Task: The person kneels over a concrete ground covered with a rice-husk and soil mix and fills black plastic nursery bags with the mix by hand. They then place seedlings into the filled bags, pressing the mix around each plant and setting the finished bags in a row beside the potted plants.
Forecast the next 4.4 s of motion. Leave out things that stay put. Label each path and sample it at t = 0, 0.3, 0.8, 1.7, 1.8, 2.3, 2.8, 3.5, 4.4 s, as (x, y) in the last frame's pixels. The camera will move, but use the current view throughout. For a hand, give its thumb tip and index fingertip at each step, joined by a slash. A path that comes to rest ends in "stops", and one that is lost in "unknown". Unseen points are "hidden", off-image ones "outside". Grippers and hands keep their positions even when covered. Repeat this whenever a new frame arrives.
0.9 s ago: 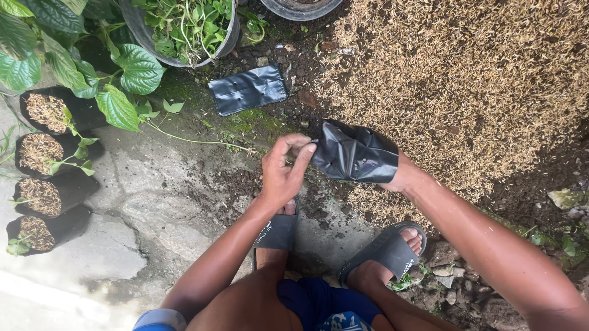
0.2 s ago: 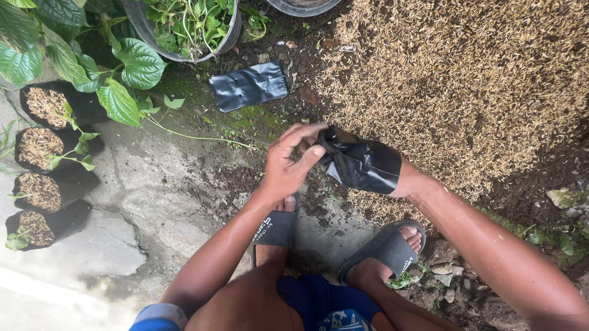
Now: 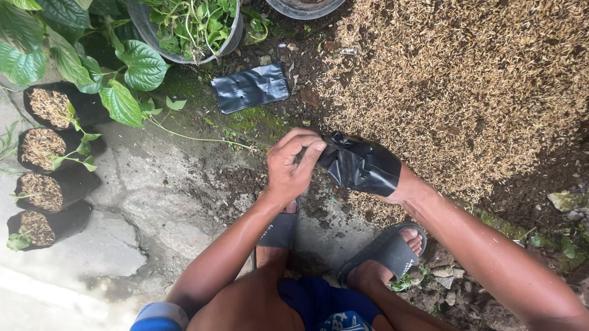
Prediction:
black plastic nursery bag: (359, 164) (347, 166) (347, 153) (351, 133) (352, 134) (350, 148) (359, 150) (353, 159) (366, 140)
left hand: (323, 144)/(319, 143) (304, 137)/(301, 136) (311, 136)/(307, 137) (320, 148)/(311, 123) (315, 140)/(310, 123) (310, 132)/(305, 122) (323, 150)/(321, 128) (317, 144)/(324, 138) (332, 142)/(328, 125)
right hand: (347, 163)/(334, 148) (357, 181)/(342, 156) (364, 154)/(356, 163) (379, 123)/(357, 125) (386, 118)/(358, 124) (343, 176)/(341, 149) (346, 172)/(342, 145) (340, 176)/(335, 152) (377, 159)/(368, 153)

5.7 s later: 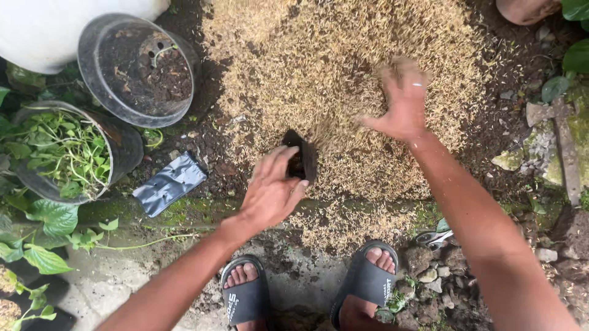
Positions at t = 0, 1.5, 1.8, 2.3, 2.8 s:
black plastic nursery bag: (300, 156) (291, 165) (296, 159) (315, 154) hidden
handful of rice-husk and soil mix: hidden hidden (348, 72) (359, 132) (316, 167)
left hand: (305, 186)/(295, 192) (272, 182)/(272, 156) (280, 181)/(282, 150) (314, 171)/(299, 136) (290, 186)/(292, 148)
right hand: (357, 114)/(386, 64) (293, 68)/(297, 22) (336, 84)/(335, 57) (356, 120)/(346, 110) (312, 153)/(312, 153)

